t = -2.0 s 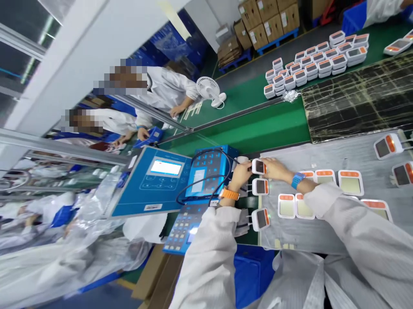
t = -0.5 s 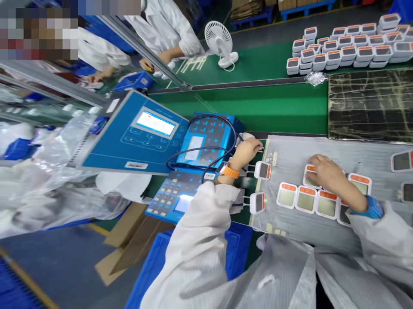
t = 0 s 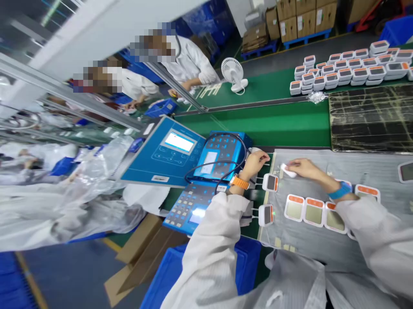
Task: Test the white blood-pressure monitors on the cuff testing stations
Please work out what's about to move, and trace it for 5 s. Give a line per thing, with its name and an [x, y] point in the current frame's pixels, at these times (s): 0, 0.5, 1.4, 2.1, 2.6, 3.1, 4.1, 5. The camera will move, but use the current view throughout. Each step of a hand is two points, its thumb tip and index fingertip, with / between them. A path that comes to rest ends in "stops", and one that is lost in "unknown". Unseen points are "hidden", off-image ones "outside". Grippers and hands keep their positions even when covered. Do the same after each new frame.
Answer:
white and orange blood-pressure monitor: [270, 183] [270, 183] [270, 183] [270, 183] [270, 183] [271, 185] [389, 111] hidden
white and orange blood-pressure monitor: [288, 170] [274, 161] [274, 161] [272, 158] [274, 161] stops
white and orange blood-pressure monitor: [343, 188] [343, 188] [343, 188] [343, 188] [343, 188] [343, 188] [343, 188] [297, 182]
left hand: [268, 159]/[269, 160] [268, 158]/[269, 159] [268, 163]/[269, 164] [271, 165]/[268, 156] [265, 170]/[267, 154] [263, 182]/[265, 186] [264, 177]/[264, 176] [264, 177]/[265, 178]
right hand: [286, 169]/[288, 170] [273, 154]/[272, 163] [274, 154]/[272, 160] [269, 155]/[271, 157] [285, 186]/[280, 179] [274, 197]/[272, 179] [375, 124]/[385, 112] [295, 181]/[295, 175]

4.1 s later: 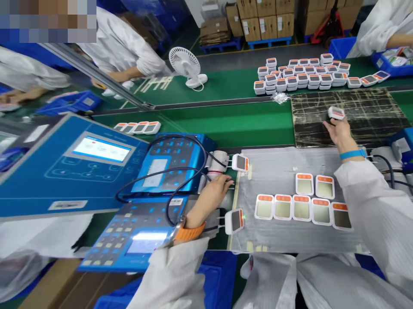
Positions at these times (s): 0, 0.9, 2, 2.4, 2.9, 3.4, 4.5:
white and orange blood-pressure monitor: [305, 185] [265, 182] [238, 182] stops
left hand: [230, 182]/[231, 180] [230, 182]/[232, 183] [226, 187]/[229, 186] [234, 187]/[234, 189] [232, 188]/[233, 191] [236, 195]/[234, 176] [218, 225]/[222, 215]
right hand: [327, 123]/[333, 113] [263, 181]/[264, 176] [239, 173]/[236, 181] [237, 174]/[234, 181] [233, 177]/[233, 180] [243, 197]/[241, 178] [260, 222]/[253, 210]

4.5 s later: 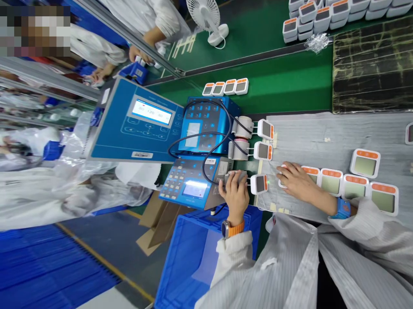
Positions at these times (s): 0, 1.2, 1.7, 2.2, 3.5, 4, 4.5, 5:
white and orange blood-pressure monitor: [259, 184] [280, 157] [388, 87] outside stops
white and orange blood-pressure monitor: [208, 89] [208, 89] [208, 89] [208, 89] hidden [276, 83] [284, 115] [292, 154]
white and orange blood-pressure monitor: [219, 88] [219, 88] [219, 88] [219, 88] [271, 74] [284, 79] [310, 152] [309, 158]
white and orange blood-pressure monitor: [230, 87] [230, 87] [230, 87] [230, 87] [318, 152] stops
white and orange blood-pressure monitor: [241, 86] [241, 86] [241, 86] [241, 86] [341, 156] stops
right hand: [282, 187]/[276, 177] [277, 171]/[278, 148] [392, 85]/[398, 81] [359, 49]/[362, 41] [317, 164]/[317, 149] [313, 164]/[314, 151] [312, 156]/[314, 147] [301, 161]/[307, 148]

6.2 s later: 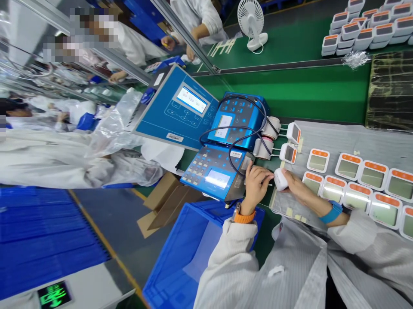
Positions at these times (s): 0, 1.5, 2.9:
left hand: [271, 174]/[273, 177] [268, 182]/[272, 184] [281, 194]/[277, 173]
right hand: [281, 169]/[275, 173] [280, 169]/[276, 176] [288, 175]/[286, 167]

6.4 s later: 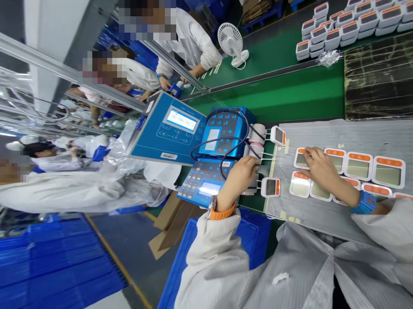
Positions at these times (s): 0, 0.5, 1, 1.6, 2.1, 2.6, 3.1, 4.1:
white and orange blood-pressure monitor: [303, 158] [283, 152] [277, 153] [276, 154] [275, 155] stops
left hand: [255, 167]/[261, 164] [268, 154]/[271, 154] [269, 151]/[270, 151] [267, 157]/[270, 156] [272, 158]/[272, 160] [273, 159]/[271, 161] [273, 165]/[271, 144] [374, 174]/[369, 146]
right hand: [300, 167]/[302, 153] [280, 149]/[283, 146] [279, 145]/[273, 153] [277, 147]/[272, 153] [273, 149]/[271, 151] [271, 152]/[271, 149] [268, 162]/[269, 151] outside

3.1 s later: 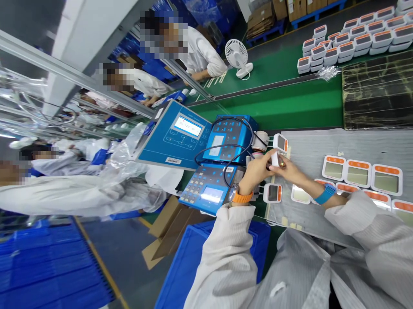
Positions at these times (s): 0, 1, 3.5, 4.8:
left hand: [275, 171]/[274, 151] [373, 180]/[367, 154] outside outside
right hand: [271, 167]/[272, 157] outside outside unknown

